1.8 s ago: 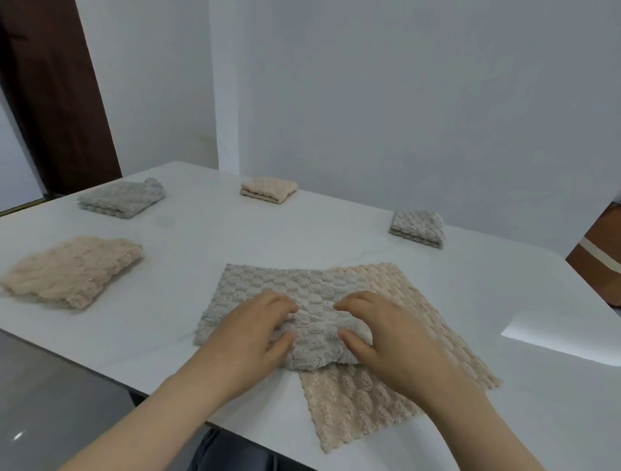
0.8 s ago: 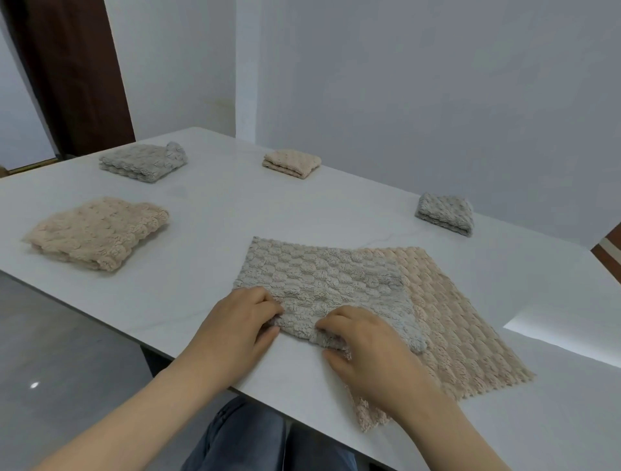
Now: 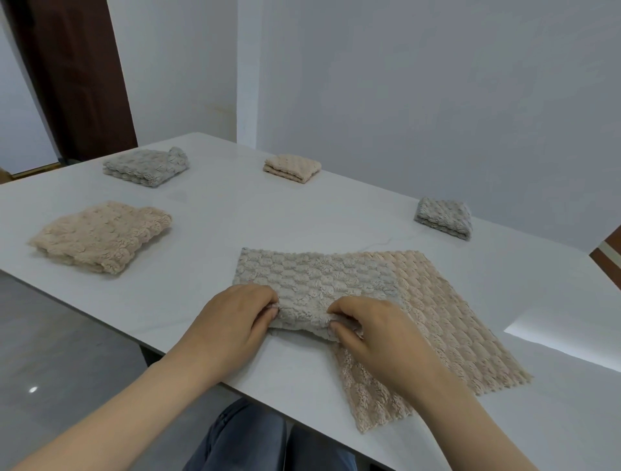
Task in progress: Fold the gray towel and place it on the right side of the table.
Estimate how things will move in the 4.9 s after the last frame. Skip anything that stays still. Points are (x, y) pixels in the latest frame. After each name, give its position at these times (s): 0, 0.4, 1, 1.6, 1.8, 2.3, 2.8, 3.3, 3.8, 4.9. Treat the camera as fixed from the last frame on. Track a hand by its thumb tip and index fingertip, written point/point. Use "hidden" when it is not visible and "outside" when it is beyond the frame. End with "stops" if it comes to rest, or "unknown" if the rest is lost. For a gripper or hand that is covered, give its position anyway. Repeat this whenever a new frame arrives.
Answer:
gray textured towel: (312, 291) (314, 332) (305, 325) (292, 312) (293, 321) (319, 326) (326, 272) (352, 221) (332, 271) (311, 313)
left hand: (275, 306)/(268, 320) (281, 289)/(281, 301) (286, 367)/(283, 341) (260, 340)/(260, 345) (254, 337)/(256, 341) (246, 315)/(249, 321) (229, 198)/(233, 202) (217, 53)/(219, 67) (251, 131)/(237, 141) (290, 211)/(296, 206)
right hand: (333, 315)/(328, 316) (341, 297)/(331, 301) (327, 338)/(321, 318) (288, 350)/(286, 344) (313, 337)/(312, 340) (402, 322)/(392, 320) (440, 220)/(443, 238) (531, 80)/(518, 118) (448, 166)/(482, 201) (337, 216)/(328, 214)

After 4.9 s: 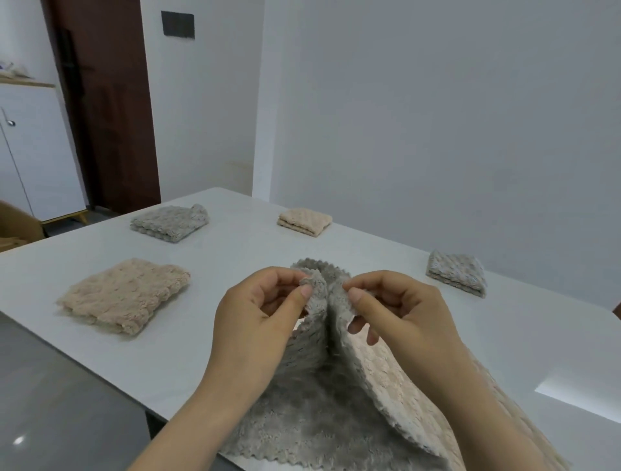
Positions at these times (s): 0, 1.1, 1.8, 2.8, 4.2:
gray textured towel: (325, 384) (305, 386) (302, 386) (290, 358) (286, 352)
left hand: (307, 286)/(313, 282) (312, 286)/(313, 286) (316, 291)/(328, 286) (278, 235)/(285, 249) (310, 207)/(317, 213)
right hand: (352, 292)/(344, 292) (326, 294)/(328, 296) (322, 296)/(325, 296) (362, 280)/(362, 276) (324, 206)/(328, 217)

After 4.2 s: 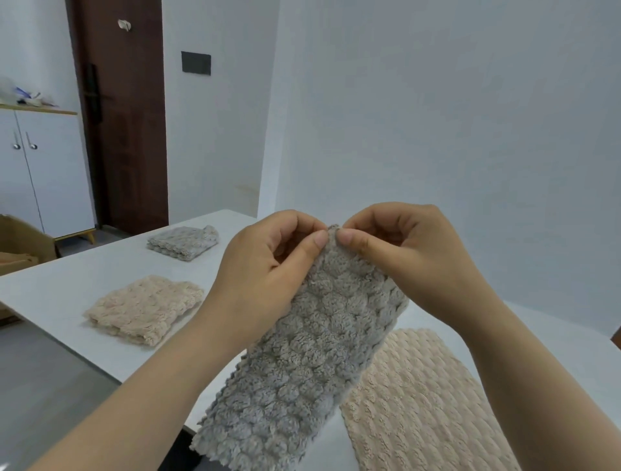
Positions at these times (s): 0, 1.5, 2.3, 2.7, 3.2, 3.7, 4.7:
gray textured towel: (306, 352) (349, 344) (359, 347) (350, 328) (343, 330) (337, 355) (333, 394)
left hand: (326, 233)/(331, 238) (282, 367)/(274, 391) (266, 369)/(271, 373) (241, 332)/(248, 332) (233, 309)/(239, 318) (242, 308)/(236, 319) (306, 323)/(303, 336)
right hand: (337, 232)/(340, 241) (386, 232)/(389, 242) (413, 238)/(415, 249) (424, 240)/(423, 251) (436, 262)/(434, 271) (436, 301)/(434, 309) (369, 340)/(371, 348)

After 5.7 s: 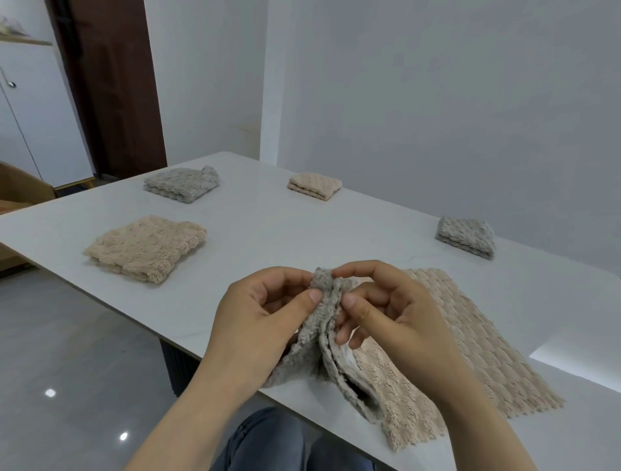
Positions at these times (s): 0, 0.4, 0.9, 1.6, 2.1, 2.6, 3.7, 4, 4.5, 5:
gray textured towel: (325, 340) (318, 340) (318, 343) (317, 344) (296, 327) (292, 322) (311, 350) (308, 349) (311, 352) (316, 349)
left hand: (320, 294)/(324, 283) (316, 286)/(310, 284) (319, 283)/(324, 285) (313, 279)/(316, 291) (283, 261)/(284, 278) (254, 250)/(258, 261) (287, 310)/(286, 299) (286, 320)/(283, 299) (289, 324)/(286, 306) (292, 333)/(289, 307)
right hand: (344, 296)/(333, 278) (333, 290)/(344, 290) (331, 283)/(342, 288) (326, 284)/(337, 286) (344, 316)/(349, 291) (345, 302)/(367, 302) (335, 402)/(334, 361) (355, 391)/(341, 382) (341, 352)/(345, 319) (346, 352)/(342, 334)

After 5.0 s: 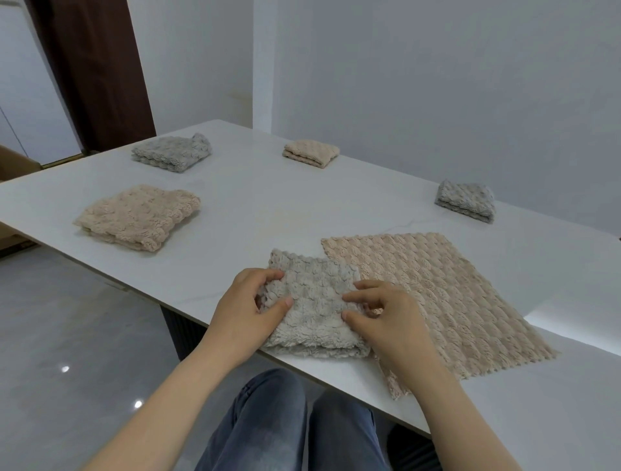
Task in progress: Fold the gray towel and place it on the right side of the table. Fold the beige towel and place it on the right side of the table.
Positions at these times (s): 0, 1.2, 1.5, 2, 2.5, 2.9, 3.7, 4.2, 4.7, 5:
gray textured towel: (314, 304) outside outside (595, 418) stops
beige textured towel: (437, 299) (437, 299) (437, 299) (437, 299) (437, 299) (419, 295) (399, 264) (398, 251) (411, 248) (412, 268)
left hand: (291, 295)/(287, 270) (556, 406)/(540, 354) (543, 395)/(529, 343) (453, 357)/(452, 319) (401, 363)/(398, 327) (405, 361)/(394, 354) (351, 275)/(346, 285) (341, 197)/(336, 218) (330, 126)/(315, 171) (290, 94)/(293, 145)
right hand: (344, 311)/(340, 295) (620, 450)/(619, 428) outside (528, 381)/(527, 361) (421, 340)/(415, 323) (438, 360)/(428, 338) (443, 307)/(421, 301) (483, 232)/(473, 239) (545, 161)/(542, 171) (609, 134)/(600, 150)

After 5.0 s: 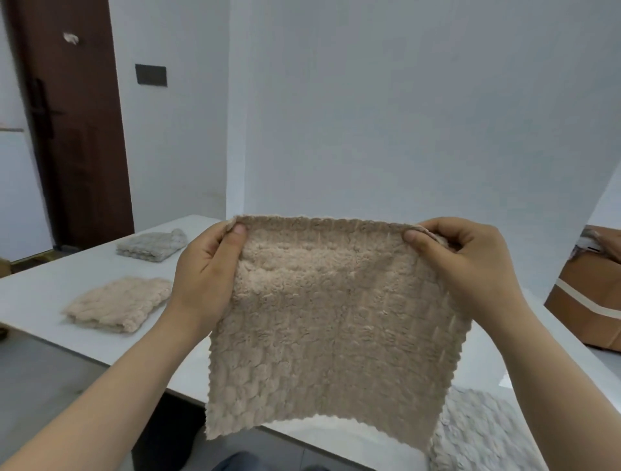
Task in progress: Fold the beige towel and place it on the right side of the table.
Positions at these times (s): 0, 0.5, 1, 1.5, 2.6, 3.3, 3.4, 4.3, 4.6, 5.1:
beige textured towel: (335, 320) (327, 352) (316, 349) (304, 363) (286, 368) (284, 369) (284, 369) (271, 343) (271, 342) (268, 349)
left hand: (239, 219)/(244, 243) (229, 247)/(226, 277) (252, 250)/(234, 282) (262, 274)/(258, 301) (277, 285)/(283, 281) (281, 281)/(284, 282) (275, 281)/(283, 283) (242, 246)/(252, 247) (235, 246)/(242, 256) (249, 250)/(255, 261)
right hand: (407, 231)/(404, 239) (395, 250)/(393, 255) (363, 258)/(358, 260) (341, 282)/(327, 284) (281, 286)/(285, 290) (280, 286)/(284, 291) (279, 286)/(284, 291) (321, 269)/(319, 268) (320, 271)/(317, 258) (321, 276)/(324, 265)

